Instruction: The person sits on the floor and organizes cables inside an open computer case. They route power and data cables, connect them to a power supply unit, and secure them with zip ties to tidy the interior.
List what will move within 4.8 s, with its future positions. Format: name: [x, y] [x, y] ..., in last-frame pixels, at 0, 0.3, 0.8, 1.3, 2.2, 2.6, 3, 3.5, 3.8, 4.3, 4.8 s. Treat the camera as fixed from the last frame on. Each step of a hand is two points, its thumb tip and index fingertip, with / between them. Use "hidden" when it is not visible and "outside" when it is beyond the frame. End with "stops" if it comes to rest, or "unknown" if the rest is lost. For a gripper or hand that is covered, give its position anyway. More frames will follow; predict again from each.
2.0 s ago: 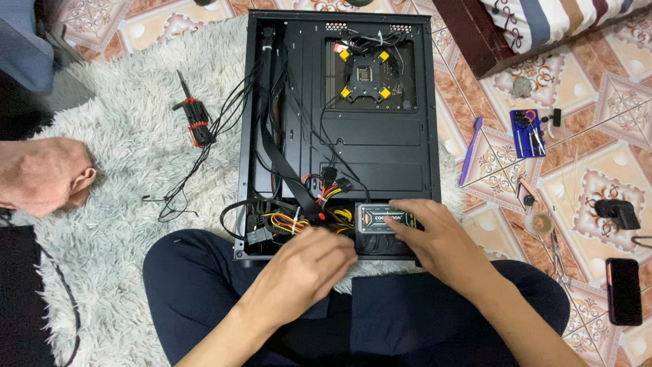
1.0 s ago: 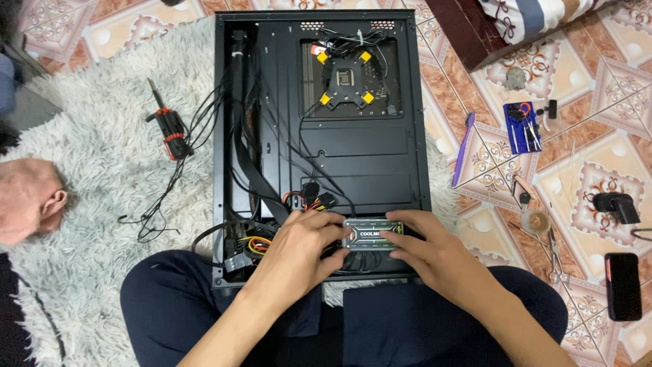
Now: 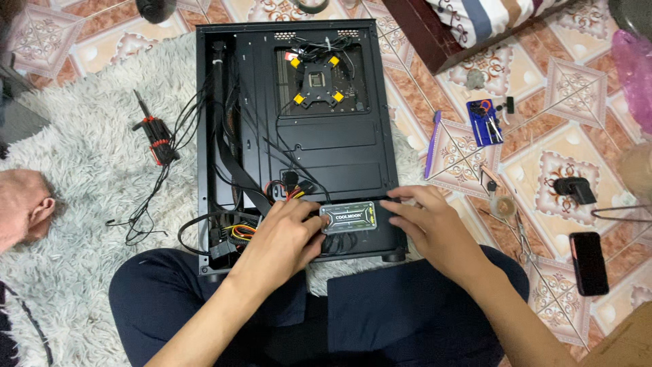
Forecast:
left hand: [321, 241]/[322, 228] [321, 237]/[322, 227] [319, 242]/[319, 232] [325, 255]/[320, 228] [326, 238]/[321, 226] [249, 118]/[246, 130] [259, 135]/[252, 141] [286, 227]/[287, 219] [329, 271]/[323, 267] [351, 250]/[332, 238] [351, 245]/[328, 242]
right hand: [391, 219]/[381, 207] [371, 228]/[363, 216] [367, 231]/[367, 230] [356, 241]/[365, 223] [362, 235]/[363, 221] [362, 236]/[363, 223] [361, 235]/[363, 222] [364, 238]/[365, 225] [368, 242]/[370, 230] [366, 237]/[364, 218] [366, 235]/[361, 213]

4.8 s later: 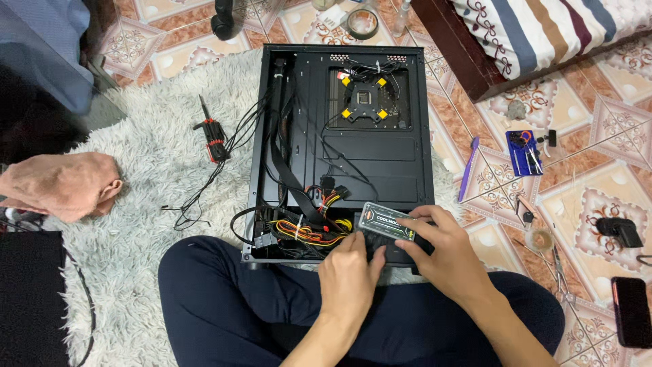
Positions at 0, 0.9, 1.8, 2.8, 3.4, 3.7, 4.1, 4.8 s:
Coolmoon fan hub: [387, 221] [377, 238] [380, 240] stops
thin black fan cable: [337, 155] [337, 155] [332, 166] [329, 168] [323, 158] [327, 160] [325, 153] [336, 155]
left hand: [383, 250]/[361, 245] [333, 257]/[335, 263] [329, 156]/[315, 154] [333, 185]/[322, 169] [326, 190]/[313, 162] [329, 188]/[313, 164] [328, 189]/[317, 176] [324, 187]/[324, 177]
right hand: [400, 241]/[397, 219] [392, 253]/[380, 239] [395, 256]/[380, 242] [385, 254]/[390, 252] [337, 178]/[328, 176] [334, 175]/[339, 176] [333, 180]/[341, 178] [356, 185]/[357, 176]

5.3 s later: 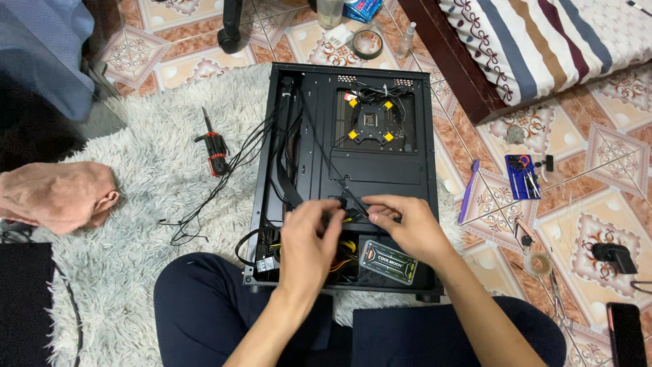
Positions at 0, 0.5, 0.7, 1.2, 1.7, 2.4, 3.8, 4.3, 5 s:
thin black fan cable: [343, 186] [347, 184] [346, 181] [338, 177] [325, 168] [339, 180] [321, 182] [321, 185] [349, 193]
left hand: [339, 213]/[342, 204] [378, 261]/[370, 256] [373, 261]/[366, 266] [375, 262]/[367, 260] [310, 181]/[315, 164] [327, 186]/[330, 183] [289, 164]/[283, 165] [281, 168]/[278, 173] [348, 191]/[351, 186]
right hand: [372, 218]/[364, 201] [375, 247]/[377, 247] [373, 245]/[378, 247] [377, 214]/[372, 208] [322, 183]/[323, 182] [346, 196]/[342, 182] [367, 195]/[353, 193] [362, 196]/[352, 196] [394, 228]/[387, 218]

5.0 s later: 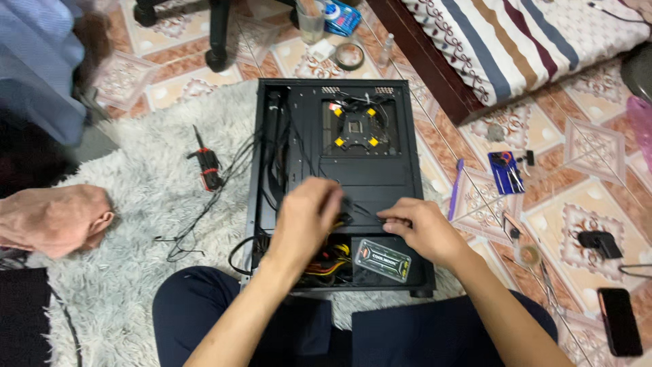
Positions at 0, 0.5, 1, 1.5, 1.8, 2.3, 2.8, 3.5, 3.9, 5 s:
thin black fan cable: [341, 199] [334, 185] [336, 185] [338, 189] [335, 187] stops
black cable with red connector: [325, 257] [325, 257] [325, 257] [325, 257] [325, 257] [325, 257] [325, 257] [325, 257] [329, 256] [343, 253]
zip-tied bundle of yellow, red and black wires: [318, 268] [318, 268] [318, 268] [318, 268] [318, 268] [318, 268] [318, 268] [296, 262] [295, 267] [289, 262]
left hand: [338, 195]/[341, 190] [378, 268]/[369, 240] [380, 276]/[367, 251] [376, 258]/[368, 256] [377, 256]/[367, 254] [374, 256]/[367, 255] [312, 270]/[314, 257] [274, 270]/[275, 264] [271, 273]/[273, 268] [340, 255]/[345, 257]
right hand: [386, 229]/[378, 220] [379, 240]/[380, 234] [374, 245]/[375, 240] [374, 243]/[369, 219] [379, 243]/[362, 222] [375, 244]/[359, 227] [394, 270]/[388, 258] [385, 274]/[375, 266] [307, 288]/[304, 268] [375, 270]/[376, 239]

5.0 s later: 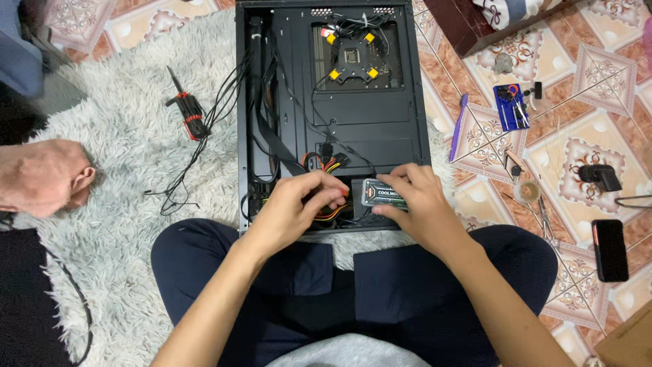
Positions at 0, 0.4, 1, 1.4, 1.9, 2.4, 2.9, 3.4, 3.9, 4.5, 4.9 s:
black cable with red connector: [344, 192] [353, 199] [364, 197] [364, 199] [362, 202] [350, 196] [244, 169] [195, 196] [363, 198] stops
left hand: [342, 193]/[347, 195] [352, 203]/[360, 196] [358, 201]/[366, 194] [359, 205]/[363, 197] [358, 209]/[362, 199] [350, 200]/[355, 196] [255, 171]/[242, 177] [183, 195]/[253, 210] [356, 201]/[356, 200] stops

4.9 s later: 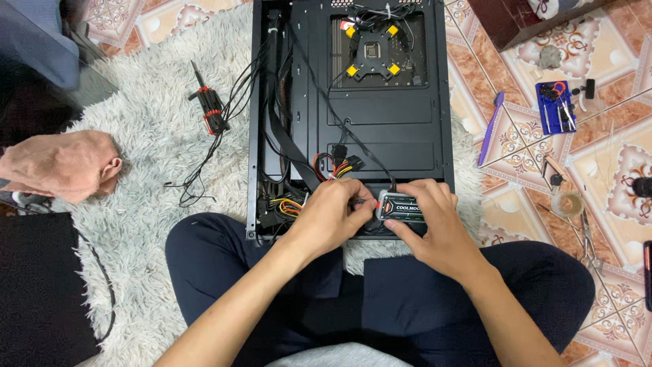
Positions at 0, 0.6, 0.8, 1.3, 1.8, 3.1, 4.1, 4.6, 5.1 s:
zip-tied bundle of yellow, red and black wires: [292, 207] [292, 207] [292, 207] [292, 207] [292, 207] [290, 225] stops
left hand: [371, 208]/[366, 209] [373, 212]/[369, 210] [373, 208]/[365, 209] [374, 203]/[371, 206] [266, 195]/[273, 185] [285, 227]/[283, 228] [273, 232]/[270, 225] [284, 223]/[280, 227] [286, 214]/[282, 216]
right hand: [389, 223]/[393, 191] [389, 226]/[392, 194] [386, 227]/[391, 194] [386, 223]/[390, 191] [390, 225]/[392, 185] [312, 230]/[308, 232] [312, 228]/[315, 234] [303, 227]/[293, 222] [296, 229]/[295, 223]

